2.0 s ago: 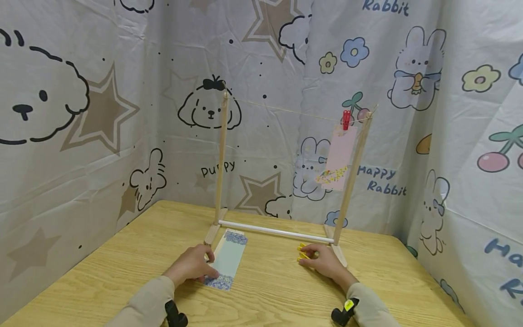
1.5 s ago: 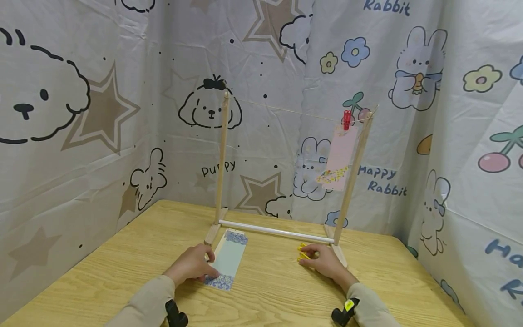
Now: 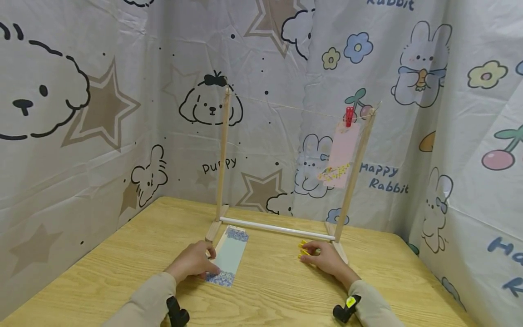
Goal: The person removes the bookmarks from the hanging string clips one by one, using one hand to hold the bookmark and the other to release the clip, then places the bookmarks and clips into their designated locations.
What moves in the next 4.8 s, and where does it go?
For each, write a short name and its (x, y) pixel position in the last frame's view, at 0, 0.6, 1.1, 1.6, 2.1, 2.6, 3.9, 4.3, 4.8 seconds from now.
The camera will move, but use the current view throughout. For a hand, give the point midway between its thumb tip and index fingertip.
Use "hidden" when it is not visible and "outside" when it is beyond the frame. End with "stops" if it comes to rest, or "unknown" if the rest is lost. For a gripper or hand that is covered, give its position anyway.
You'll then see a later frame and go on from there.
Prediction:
left hand: (219, 262) (219, 262) (219, 262) (220, 262) (220, 260) (222, 254) (231, 246) (238, 242) (239, 239)
right hand: (299, 250) (301, 247) (301, 244) (304, 241) (306, 236) (307, 234) (312, 227) (317, 223) (317, 222)

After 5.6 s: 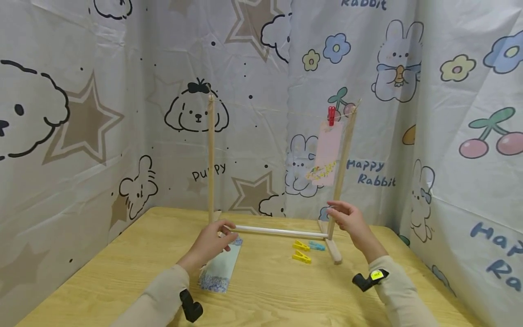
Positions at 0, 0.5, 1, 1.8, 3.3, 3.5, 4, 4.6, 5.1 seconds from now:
left hand: (238, 229) (254, 208) (266, 202) (269, 200) (279, 196) (283, 195) (289, 187) (291, 180) (298, 175)
right hand: (325, 204) (339, 186) (340, 181) (337, 176) (330, 170) (331, 166) (331, 159) (329, 150) (335, 141)

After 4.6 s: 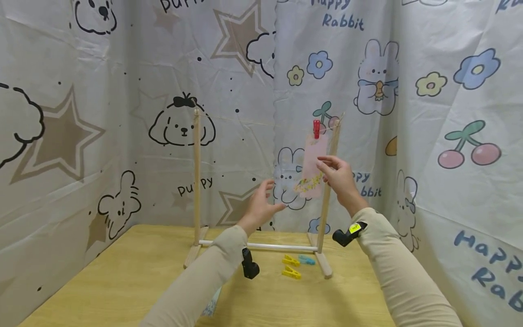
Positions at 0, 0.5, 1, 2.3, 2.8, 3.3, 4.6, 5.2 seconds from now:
red clothespin: (316, 129) (316, 129) (316, 129) (316, 129) (315, 131) (319, 130) (327, 124) (326, 120)
left hand: (279, 191) (285, 186) (293, 180) (302, 187) (300, 187) (303, 186) (300, 183) (299, 181)
right hand: (315, 161) (321, 152) (317, 141) (319, 120) (315, 120) (317, 122) (333, 118) (332, 114)

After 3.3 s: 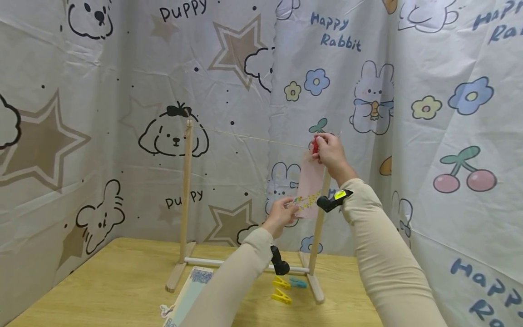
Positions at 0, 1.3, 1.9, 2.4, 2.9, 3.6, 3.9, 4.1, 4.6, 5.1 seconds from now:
pink bookmark with yellow flowers: (310, 183) (309, 181) (309, 178) (303, 181) (300, 184) (292, 186) (288, 189) (285, 189) (284, 191) (279, 194)
red clothespin: (315, 145) (324, 140) (324, 136) (319, 140) (319, 147) (313, 156) (308, 164) (308, 166) (309, 171) (312, 178)
left hand: (297, 202) (295, 199) (294, 197) (289, 197) (287, 202) (278, 204) (274, 206) (273, 207) (272, 209) (267, 213)
right hand: (314, 137) (330, 133) (329, 130) (323, 132) (322, 139) (313, 148) (307, 155) (308, 157) (309, 161) (310, 168)

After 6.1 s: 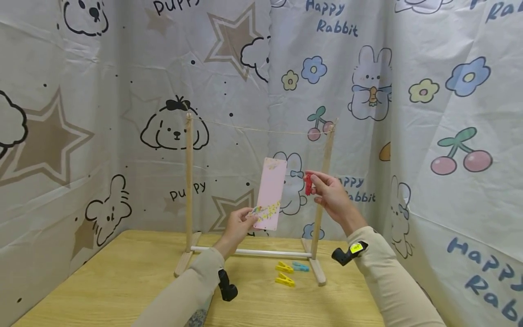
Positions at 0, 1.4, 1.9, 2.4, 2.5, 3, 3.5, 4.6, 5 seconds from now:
pink bookmark with yellow flowers: (270, 193) (253, 210) (247, 217) (242, 220) (242, 220) (235, 224) (232, 232) (220, 230) (221, 232)
red clothespin: (308, 183) (305, 207) (304, 219) (303, 226) (303, 228) (303, 237) (303, 245) stops
left hand: (259, 213) (240, 229) (233, 236) (231, 239) (230, 240) (222, 243) (218, 251) (208, 251) (208, 252)
right hand: (307, 173) (301, 197) (299, 209) (298, 216) (298, 218) (296, 226) (297, 235) stops

